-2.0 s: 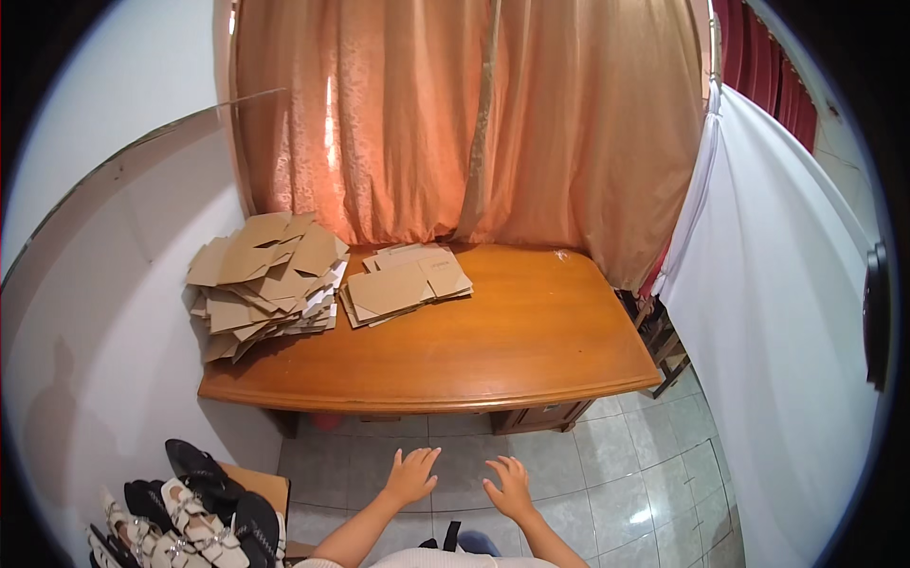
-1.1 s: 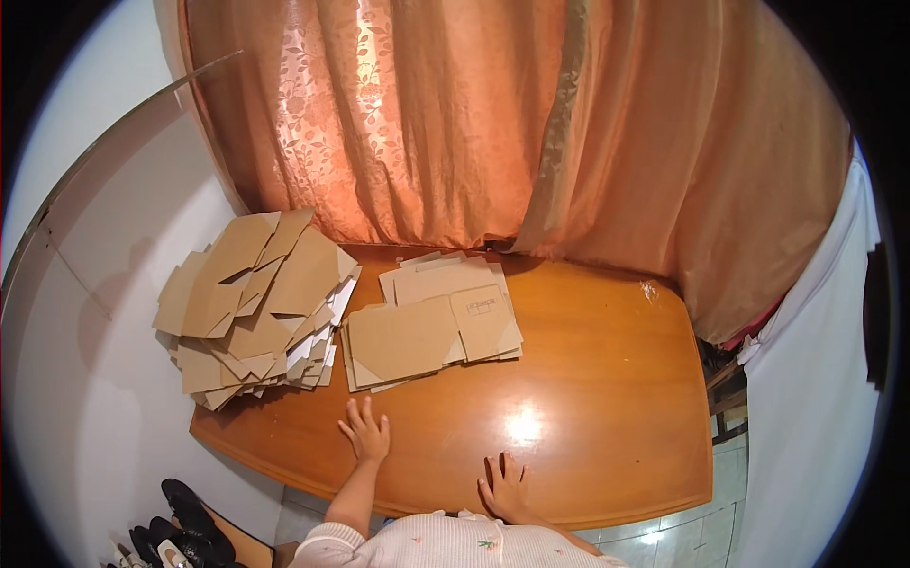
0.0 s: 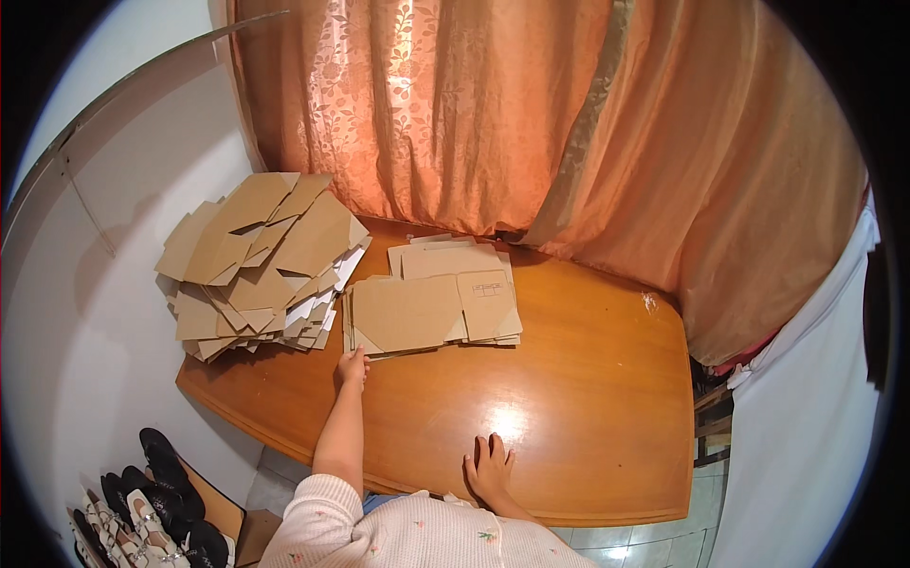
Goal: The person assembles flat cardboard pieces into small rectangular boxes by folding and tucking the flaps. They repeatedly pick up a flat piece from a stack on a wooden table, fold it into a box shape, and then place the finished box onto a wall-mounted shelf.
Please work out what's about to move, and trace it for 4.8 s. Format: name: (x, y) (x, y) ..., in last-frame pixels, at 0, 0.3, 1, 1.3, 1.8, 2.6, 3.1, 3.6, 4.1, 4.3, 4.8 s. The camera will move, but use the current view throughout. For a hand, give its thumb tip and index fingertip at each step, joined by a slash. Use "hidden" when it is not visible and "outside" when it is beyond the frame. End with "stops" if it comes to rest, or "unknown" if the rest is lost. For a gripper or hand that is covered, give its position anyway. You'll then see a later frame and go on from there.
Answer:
brown cardboard folding box: (432, 310) (433, 302) (432, 361) (427, 369) (447, 429) (458, 432) (455, 431) (460, 428) stops
left hand: (363, 345)/(362, 355) (369, 331)/(368, 344) (352, 402)/(345, 406) (347, 406)/(339, 409) (352, 400)/(347, 406) (384, 396)/(378, 382) (361, 412)/(365, 386) (402, 468)/(383, 407) (403, 438)/(384, 392) (404, 434)/(397, 396) (419, 455)/(424, 429)
right hand: (467, 458)/(481, 438) (467, 457)/(481, 438) (489, 425)/(530, 404) (500, 406)/(520, 384) (541, 415)/(542, 431) (544, 432)/(561, 406) (551, 431)/(553, 410) (548, 429)/(548, 415) (548, 431)/(552, 414) (537, 437)/(541, 415) (500, 448)/(506, 415)

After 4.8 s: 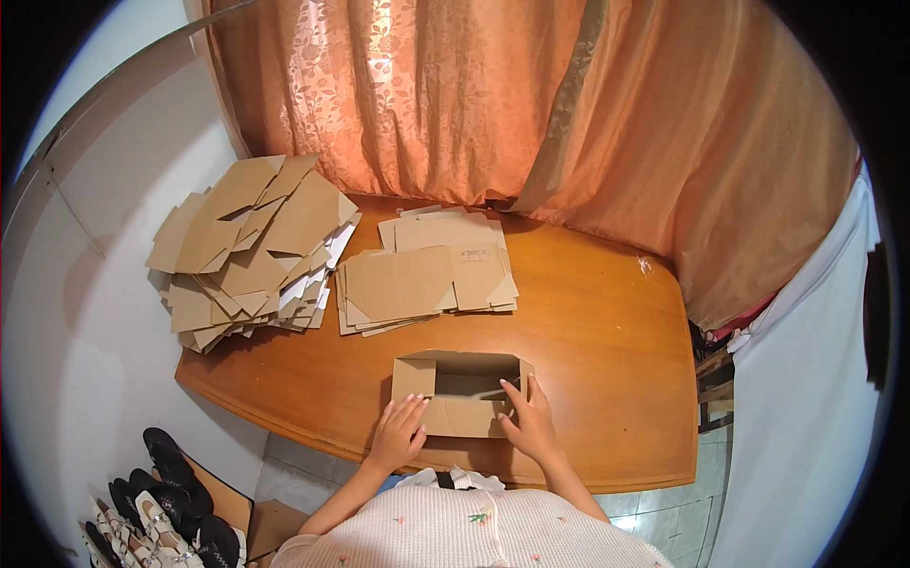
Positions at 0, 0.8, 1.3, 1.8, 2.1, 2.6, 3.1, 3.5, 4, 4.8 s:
left hand: (422, 427)/(425, 401) (431, 415)/(425, 397) (433, 411)/(426, 397) (433, 409)/(427, 397) (430, 407)/(423, 387) (426, 371)/(420, 349) (436, 387)/(423, 353) (433, 381)/(421, 352) (393, 363)/(391, 363) (415, 452)/(405, 420)
right hand: (503, 416)/(507, 381) (499, 421)/(513, 391) (498, 420)/(508, 393) (494, 409)/(503, 392) (522, 399)/(523, 382) (510, 380)/(512, 368) (493, 394)/(514, 359) (499, 390)/(516, 358) (520, 379)/(519, 374) (540, 439)/(549, 415)

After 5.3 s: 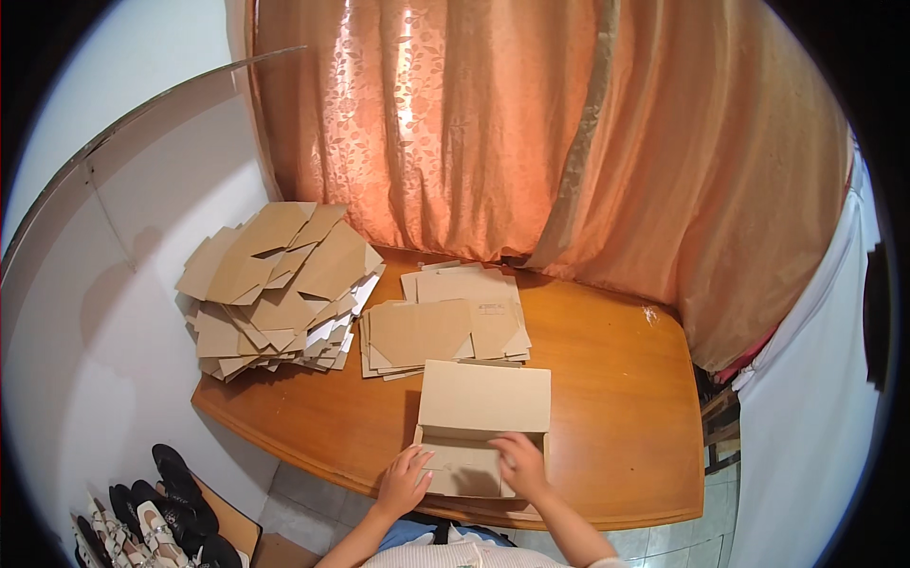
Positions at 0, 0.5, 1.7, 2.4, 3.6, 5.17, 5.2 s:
brown cardboard folding box: (482, 432) (489, 431) (491, 437) (510, 413) (516, 416) (520, 441) (519, 440)
left hand: (430, 474)/(431, 454) (429, 475)/(440, 464) (425, 461)/(435, 456) (519, 453)/(534, 432) (543, 462)/(547, 451) (459, 445)/(453, 410) (457, 450)/(453, 415)
right hand: (503, 454)/(496, 444) (454, 494)/(439, 480) (440, 486)/(433, 470) (550, 468)/(570, 454) (553, 473)/(558, 466) (552, 475)/(581, 464) (547, 475)/(579, 463)

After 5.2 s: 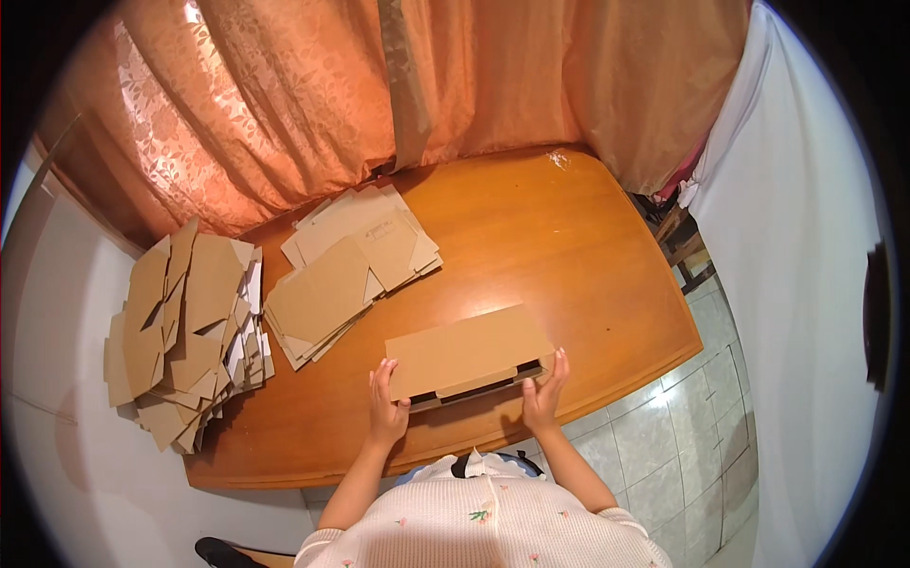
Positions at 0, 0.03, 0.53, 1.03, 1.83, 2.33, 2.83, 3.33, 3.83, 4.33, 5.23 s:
brown cardboard folding box: (471, 358) (469, 357) (466, 354) (465, 357) (460, 354) (457, 374) (443, 386) (340, 541) outside hidden hidden
left hand: (410, 395)/(387, 360) (412, 400)/(391, 365) (421, 403)/(404, 373) (425, 407)/(405, 378) (405, 395)/(407, 376) (404, 378)/(374, 366) (438, 415)/(412, 405) (369, 565)/(336, 552) outside unknown
right hand: (523, 376)/(549, 350) (518, 378)/(546, 351) (504, 381)/(528, 356) (518, 383)/(529, 364) (519, 320)/(521, 289) (521, 381)/(517, 358) (503, 403)/(492, 372) (448, 535)/(390, 495) outside unknown

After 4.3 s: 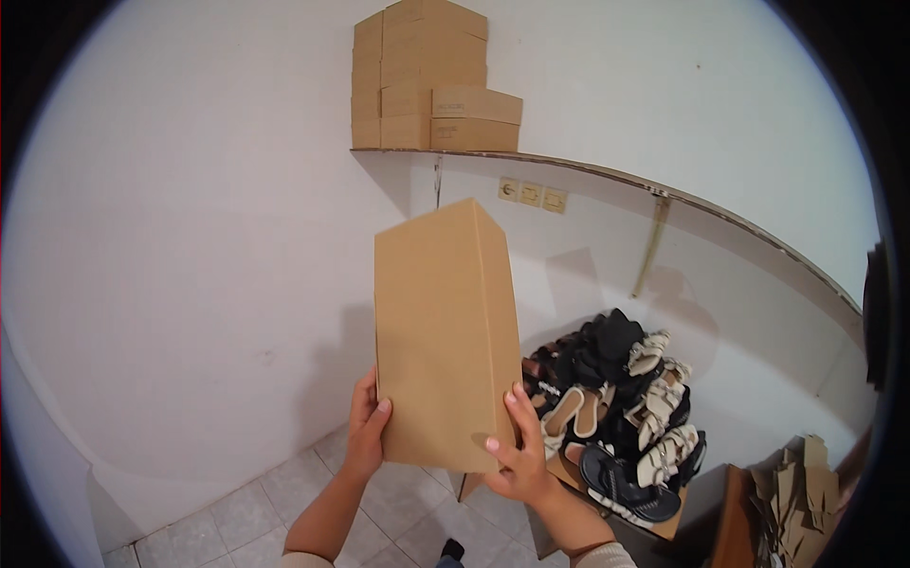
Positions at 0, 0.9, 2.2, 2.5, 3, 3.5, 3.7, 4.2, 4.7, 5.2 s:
brown cardboard folding box: (446, 341) (445, 110) (472, 64) stops
left hand: (387, 401)/(382, 364) (398, 165)/(389, 141) (439, 176)/(435, 153) (440, 176)/(436, 152) (440, 177)/(435, 152) (436, 177)/(435, 153) (435, 175)/(434, 152) (435, 174)/(433, 152) (431, 176)/(432, 154) (460, 298)/(469, 285)
right hand: (472, 461)/(476, 440) (455, 147)/(468, 119) (481, 77)/(498, 68) (478, 77)/(494, 71) (482, 83)/(496, 84) (467, 93)/(496, 99) (468, 92)/(494, 97) (471, 95)/(491, 98) (472, 100)/(502, 93) (495, 320)/(514, 300)

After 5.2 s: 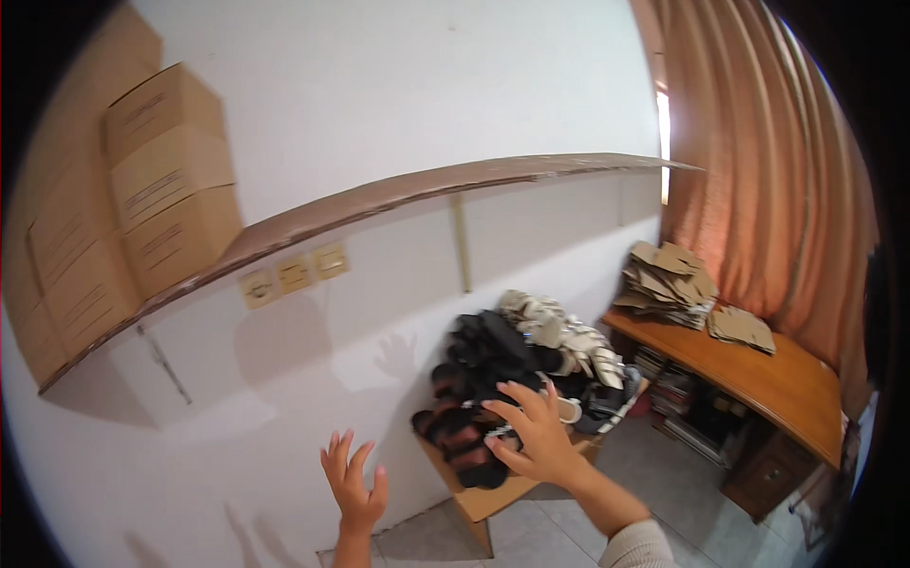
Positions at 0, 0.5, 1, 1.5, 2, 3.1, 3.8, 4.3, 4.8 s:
left hand: (379, 470)/(369, 447) (625, 518)/(630, 512) (694, 465)/(699, 454) (725, 416)/(729, 407) (725, 391)/(724, 379) (728, 354)/(724, 341) (729, 354)/(725, 343) (730, 356)/(730, 344) (735, 342)/(731, 339)
right hand: (492, 444)/(491, 407) (705, 515)/(719, 498) (730, 473)/(740, 460) (741, 434)/(749, 425) (747, 407)/(753, 402) unknown

